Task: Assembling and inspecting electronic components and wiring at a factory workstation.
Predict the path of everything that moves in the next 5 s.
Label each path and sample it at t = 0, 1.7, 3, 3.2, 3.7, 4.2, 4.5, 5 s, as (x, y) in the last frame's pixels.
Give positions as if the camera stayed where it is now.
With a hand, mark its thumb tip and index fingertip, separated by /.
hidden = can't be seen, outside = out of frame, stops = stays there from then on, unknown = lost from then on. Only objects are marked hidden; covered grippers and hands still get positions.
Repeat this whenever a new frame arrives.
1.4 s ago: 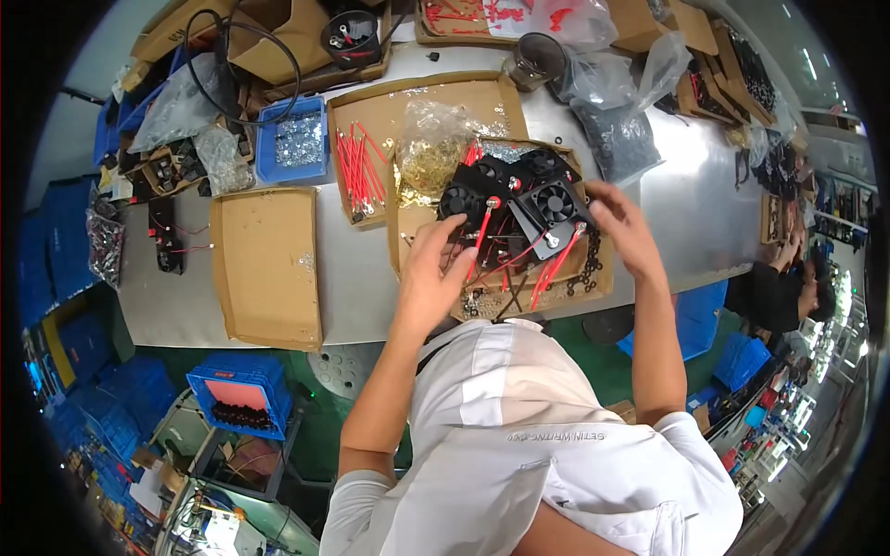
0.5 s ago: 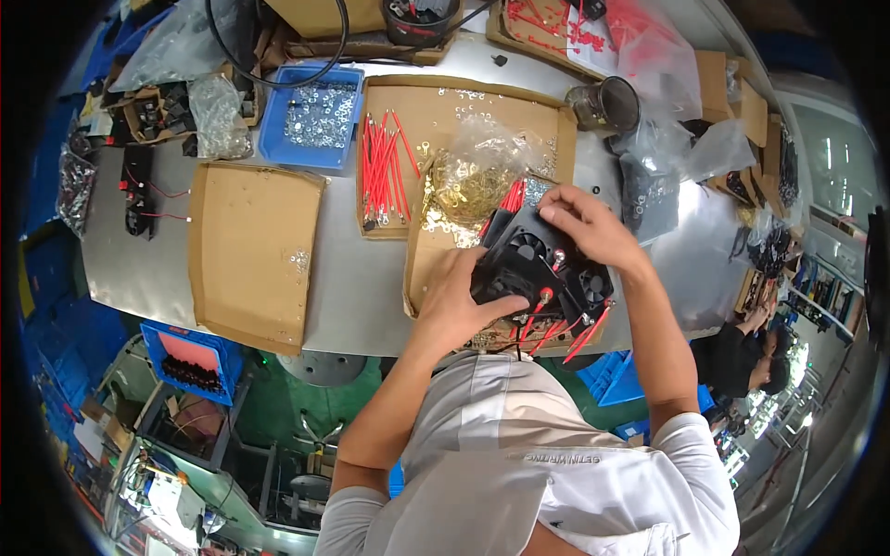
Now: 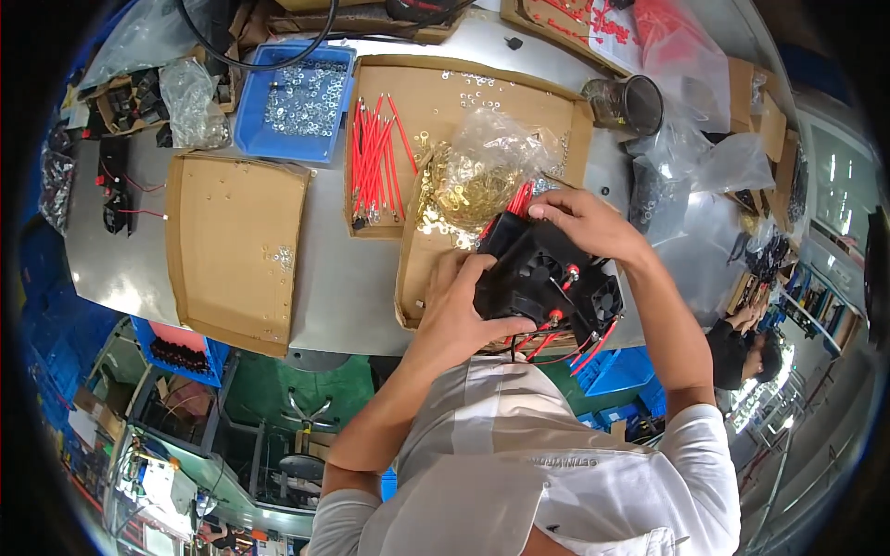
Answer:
black dual-fan panel with red leads: (526, 272) (533, 293) (515, 263) (511, 259) (529, 278) stops
black single-fan panel with red leads: (595, 299) (597, 303) (597, 272) stops
long red wire with ring terminal: hidden hidden (628, 358) (624, 360) (545, 381) (546, 346) stops
left hand: (522, 327)/(489, 264) (519, 365)/(509, 311) (497, 310)/(466, 255) (479, 305)/(456, 264) (514, 310)/(503, 293) (535, 304)/(534, 304) (535, 320)/(529, 322) (530, 323)/(525, 324)
right hand: (534, 211)/(535, 214) (539, 220)/(523, 211) (628, 360)/(635, 339) (630, 358)/(635, 337) (555, 378)/(549, 358) (556, 345)/(557, 309) stops

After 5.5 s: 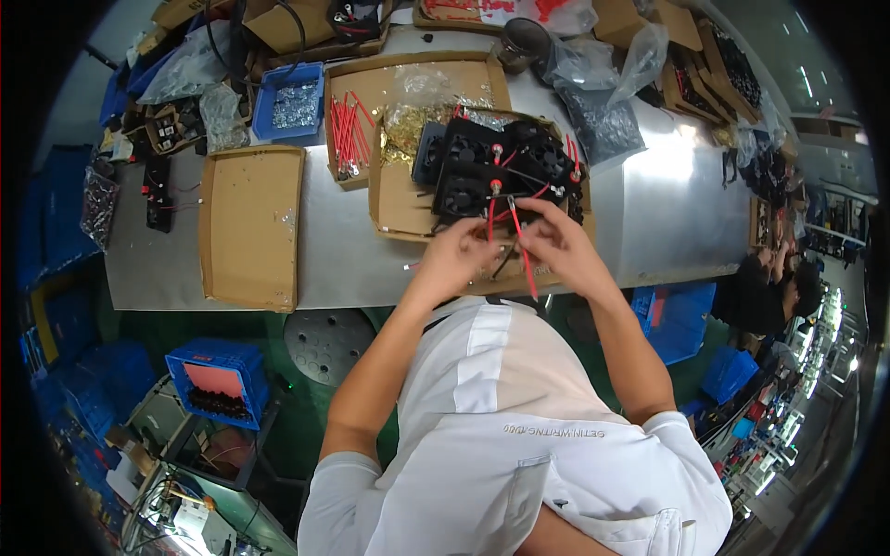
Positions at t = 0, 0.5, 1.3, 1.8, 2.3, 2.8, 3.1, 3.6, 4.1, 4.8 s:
black dual-fan panel with red leads: (470, 170) (461, 180) (478, 191) (478, 184) (468, 169) stops
black single-fan panel with red leads: (538, 157) (538, 157) (537, 173) (549, 202) (532, 195) (532, 195) (532, 195) (532, 195) (555, 193) (559, 182)
small black fan panel with red leads: hidden hidden hidden hidden (569, 206) (567, 210) (578, 204) (578, 205) (638, 228) (634, 221)
long red wire with ring terminal: (523, 249) (516, 103) hidden hidden hidden hidden hidden hidden hidden hidden
left hand: (490, 239)/(486, 229) (450, 167)/(418, 151) (470, 186)/(449, 155) (465, 183)/(440, 152) (429, 196)/(413, 170) (445, 233)/(439, 211) (491, 245)/(492, 227) (519, 266)/(522, 245) (551, 224)/(574, 176) (547, 209)/(598, 161)
right hand: (530, 237)/(521, 209) (526, 102)/(524, 99) (486, 125)/(472, 125) (489, 117)/(474, 110) (626, 175)/(621, 168) (581, 210)/(584, 201) (552, 233)/(596, 183) (544, 248)/(583, 184) (663, 226)/(636, 200) (660, 222)/(628, 202)

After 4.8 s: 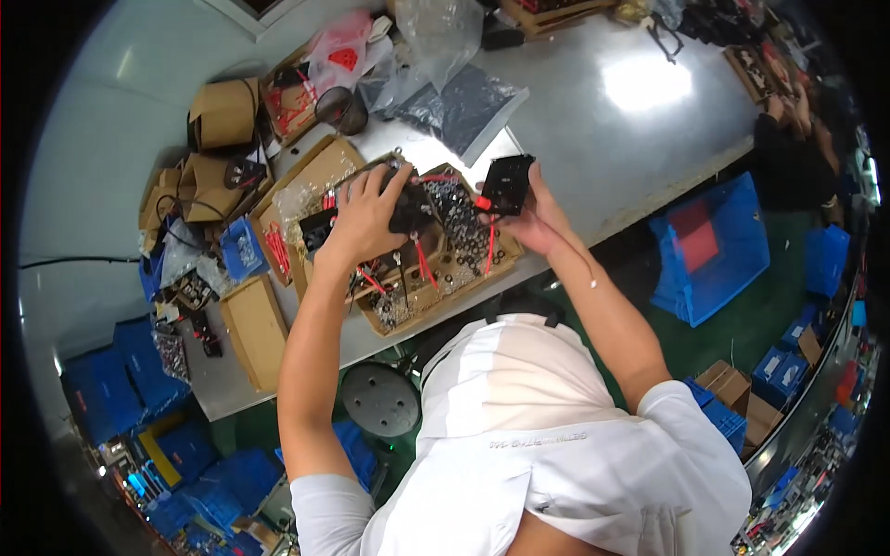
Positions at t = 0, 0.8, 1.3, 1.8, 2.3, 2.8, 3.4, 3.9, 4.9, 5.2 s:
black single-fan panel with red leads: (400, 206) (379, 213) stops
small black fan panel with red leads: (505, 185) (430, 204) stops
left hand: (400, 235)/(408, 167) (373, 250)/(361, 207) (422, 337)/(426, 315) (436, 292)/(438, 266) (492, 284)/(478, 266) (497, 299)/(481, 291) (487, 273)/(480, 273) (484, 268)/(476, 269) (490, 264)/(488, 264) (483, 276)/(482, 274)
right hand: (536, 164)/(496, 169) (416, 236)/(445, 177) (446, 234)/(483, 187) (571, 201)/(582, 190) (572, 32)/(573, 32) (558, 29)/(565, 29) (559, 31)/(560, 30) (560, 28)/(561, 28) (574, 21)/(573, 16) (565, 32)/(567, 29)

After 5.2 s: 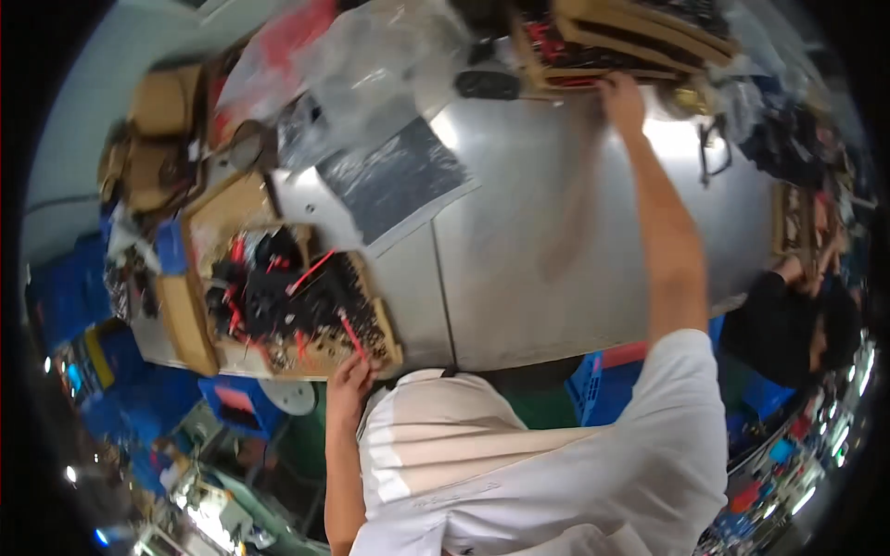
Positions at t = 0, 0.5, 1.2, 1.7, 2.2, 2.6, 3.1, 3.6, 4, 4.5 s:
short red wire with ring terminal: hidden (557, 36) (519, 89) (398, 310) (378, 324) (374, 325) (371, 325) (373, 323) stops
left hand: (365, 362)/(368, 353) (368, 358)/(370, 349) (369, 358)/(371, 348) (369, 349)/(375, 339) (366, 347)/(372, 335) (366, 344)/(369, 329) (367, 335)/(364, 318) stops
right hand: (607, 82)/(612, 78) (564, 51)/(569, 47) (517, 103)/(515, 93) (402, 316)/(399, 312) (380, 328)/(379, 323) (376, 330)/(375, 324) (374, 331)/(373, 325) (375, 329)/(375, 324) stops

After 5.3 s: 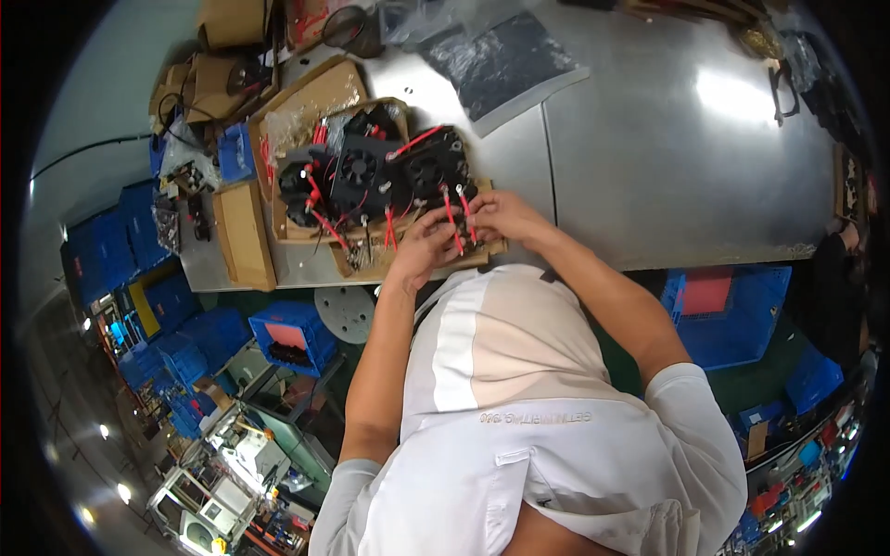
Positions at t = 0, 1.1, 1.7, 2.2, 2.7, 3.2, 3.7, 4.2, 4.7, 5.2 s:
short red wire with ring terminal: (467, 215) outside hidden hidden hidden hidden hidden hidden hidden hidden
left hand: (450, 229)/(452, 213) (428, 266)/(430, 260) (421, 252)/(422, 244) (438, 235)/(442, 230) (427, 274)/(429, 266) (435, 281)/(439, 274) (435, 281)/(438, 273) (432, 279)/(435, 272) (372, 330)/(375, 325) (381, 376)/(383, 369)
right hand: (467, 220)/(465, 217) outside outside (669, 49)/(671, 41) outside outside outside (627, 68)/(628, 53) (298, 260)/(290, 242) (290, 350)/(287, 351)

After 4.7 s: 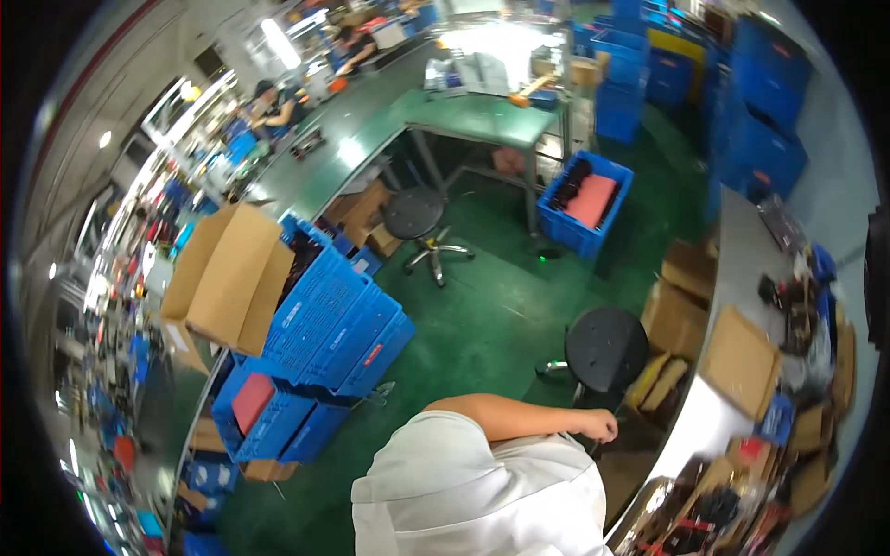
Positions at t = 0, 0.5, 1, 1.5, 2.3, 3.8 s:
left hand: (609, 440)/(609, 442) (558, 391)/(561, 393) (560, 347)/(562, 348) (538, 265)/(545, 264) (529, 207)/(530, 207) (433, 19)/(430, 20)
right hand: (707, 548)/(715, 545) (664, 360)/(664, 351) (651, 303)/(648, 298) (603, 283)/(605, 279) (592, 226)/(592, 227) (591, 171)/(590, 173)

